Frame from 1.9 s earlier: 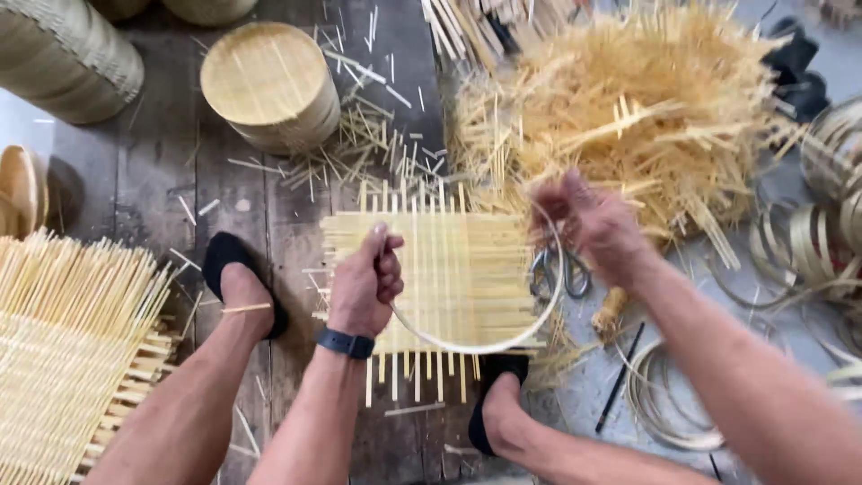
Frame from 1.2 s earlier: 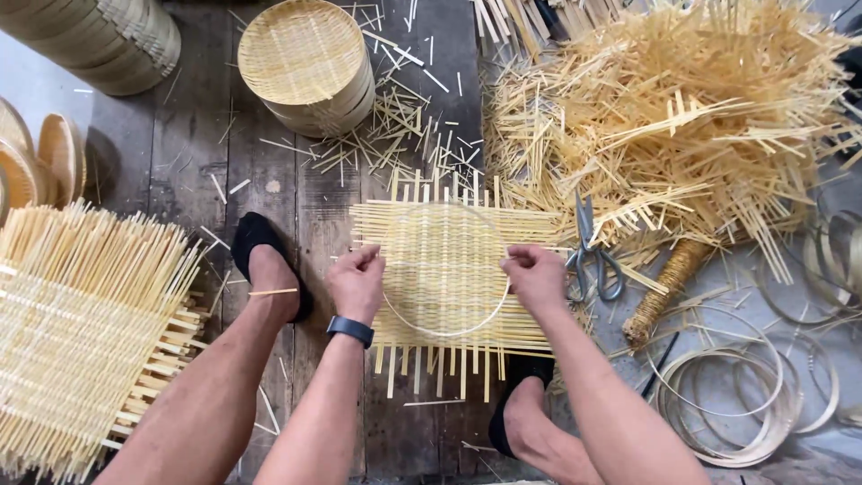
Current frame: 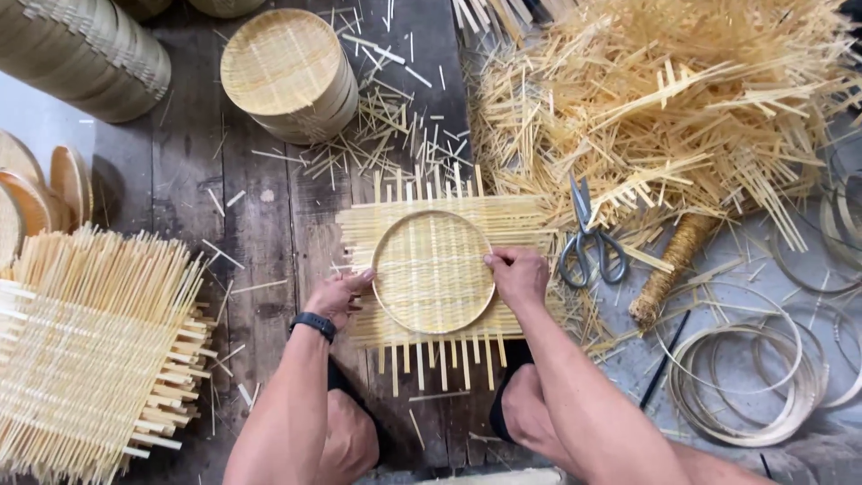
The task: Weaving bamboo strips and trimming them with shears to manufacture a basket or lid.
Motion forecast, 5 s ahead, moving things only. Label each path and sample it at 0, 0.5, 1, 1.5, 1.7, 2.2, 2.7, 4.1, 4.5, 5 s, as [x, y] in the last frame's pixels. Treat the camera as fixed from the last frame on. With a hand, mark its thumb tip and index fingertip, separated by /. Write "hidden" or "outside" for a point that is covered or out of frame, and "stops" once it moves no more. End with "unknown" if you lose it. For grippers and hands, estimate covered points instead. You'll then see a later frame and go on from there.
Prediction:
bamboo rim hoop: [432, 271] [432, 271] [432, 281] [430, 284] [435, 294] [438, 286] [431, 301] [446, 282] [435, 273] [437, 276]
woven bamboo mat (tray base): [435, 272] [435, 272] [435, 272] [435, 272] [435, 272] [430, 263] [425, 290] [468, 271] [451, 276] [447, 275]
large metal shears: [589, 237] [589, 237] [589, 237] [589, 237] [589, 237] [589, 237] [589, 237] [583, 285] [589, 264] [522, 315]
left hand: [370, 271]/[369, 277] [376, 277]/[368, 271] [375, 281]/[366, 277] [372, 285]/[364, 282] [386, 277]/[376, 270] [423, 224]/[426, 218] [419, 219]/[419, 235] [468, 307]/[456, 252] [449, 316]/[458, 255] [447, 308]/[434, 241]
right hand: [487, 257]/[494, 251] [486, 255]/[491, 251] [485, 260]/[491, 255] [483, 262]/[490, 256] [466, 283]/[474, 262] [410, 330]/[400, 285] [447, 234]/[463, 252] [561, 306]/[565, 304] [560, 284]/[563, 287] [500, 308]/[513, 309]

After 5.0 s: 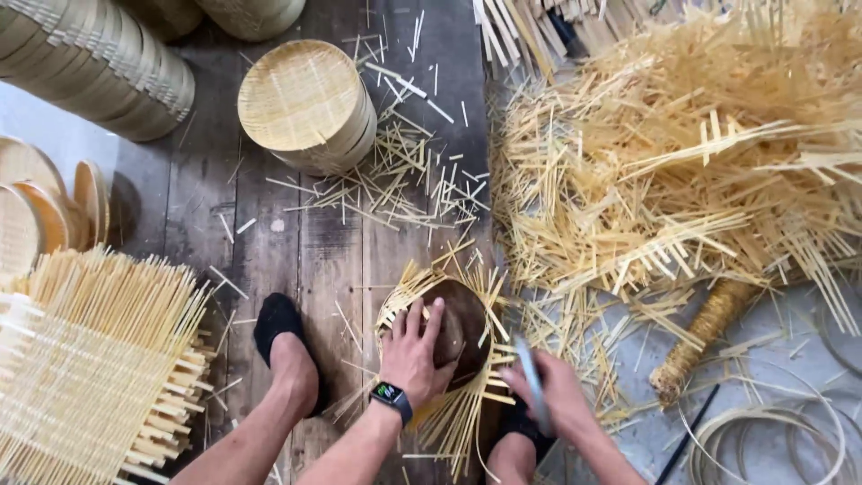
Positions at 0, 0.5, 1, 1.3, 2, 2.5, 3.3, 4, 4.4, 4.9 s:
bamboo rim hoop: [438, 334] [465, 330] [468, 337] [474, 350] [463, 347] [470, 348] [467, 353] [458, 353] [453, 353] [447, 349]
woven bamboo mat (tray base): [442, 345] [470, 343] [471, 350] [474, 360] [460, 357] [458, 346] [460, 342] [457, 339] [457, 343] [452, 345]
round dark wooden mold: [440, 331] [466, 327] [471, 336] [478, 349] [465, 349] [471, 350] [468, 353] [460, 353] [454, 353] [448, 350]
large metal shears: [531, 380] [545, 364] [542, 331] [537, 326] [531, 317] [540, 330] stops
left hand: [447, 369]/[437, 297] [489, 357]/[452, 295] [482, 373]/[471, 304] [475, 380]/[484, 310] [484, 337]/[424, 267] [489, 373]/[480, 319] [492, 376]/[466, 312] [471, 395]/[485, 327] [469, 388]/[473, 319] [479, 379]/[461, 311]
right hand: [504, 374]/[519, 375] [556, 383]/[575, 364] [558, 352]/[575, 338] [556, 348]/[572, 329] [551, 332]/[555, 311] [552, 353]/[571, 332] [552, 351]/[567, 328] [554, 334]/[557, 313] [552, 332]/[558, 326] [547, 340]/[538, 320]

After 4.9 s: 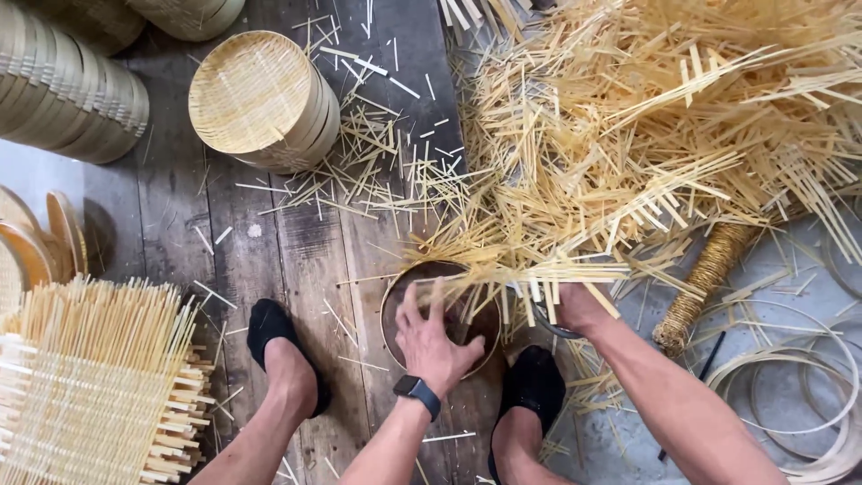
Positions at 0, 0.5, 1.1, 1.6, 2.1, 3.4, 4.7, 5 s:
bamboo rim hoop: [440, 321] [441, 322] [445, 321] [440, 327] [439, 325] [448, 326] [440, 319] [406, 316]
woven bamboo mat (tray base): [442, 315] [441, 322] [445, 321] [440, 327] [439, 325] [448, 326] [434, 314] [406, 316]
round dark wooden mold: [442, 321] [442, 323] [446, 323] [441, 328] [439, 325] [449, 327] [458, 324] [564, 314]
large metal shears: [535, 295] [527, 290] [511, 284] [507, 285] [612, 246] [586, 273] stops
left hand: [476, 346]/[450, 280] [468, 348]/[447, 291] [469, 350]/[458, 294] [461, 355]/[459, 296] [444, 298]/[424, 263] [397, 303]/[396, 305] [403, 313]/[405, 295] [356, 296]/[344, 295]
right hand: [543, 299]/[533, 281] [542, 296]/[535, 278] [540, 304]/[535, 276] [543, 292]/[545, 287] [598, 262]/[619, 272] [503, 324]/[505, 326] [461, 358]/[490, 291] [590, 341]/[589, 292]

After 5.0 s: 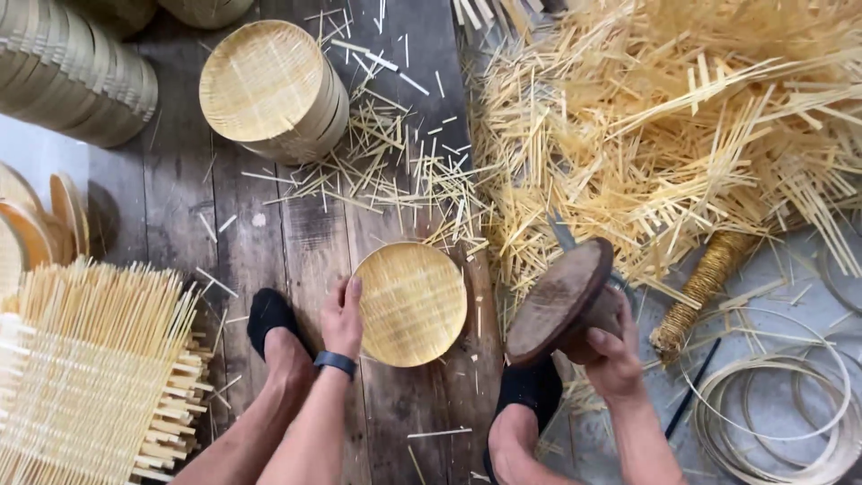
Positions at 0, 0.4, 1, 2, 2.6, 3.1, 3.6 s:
bamboo rim hoop: [408, 303] [410, 294] [266, 52] [255, 59] stops
woven bamboo mat (tray base): [408, 303] [410, 294] [266, 52] [255, 59] stops
round dark wooden mold: [568, 306] [560, 312] [585, 324] [511, 321] [464, 296] [454, 298] hidden
square woven bamboo mat: [86, 375] [86, 375] [86, 375] [86, 375] outside outside [422, 322]
left hand: [359, 280]/[347, 278] [480, 294]/[442, 268] [276, 139]/[293, 117] [455, 289]/[459, 300] [167, 376]/[180, 357] [30, 340]/[31, 334] [479, 409]/[498, 380]
right hand: [593, 333]/[594, 285] [587, 339]/[595, 292] [605, 347]/[621, 300] unknown

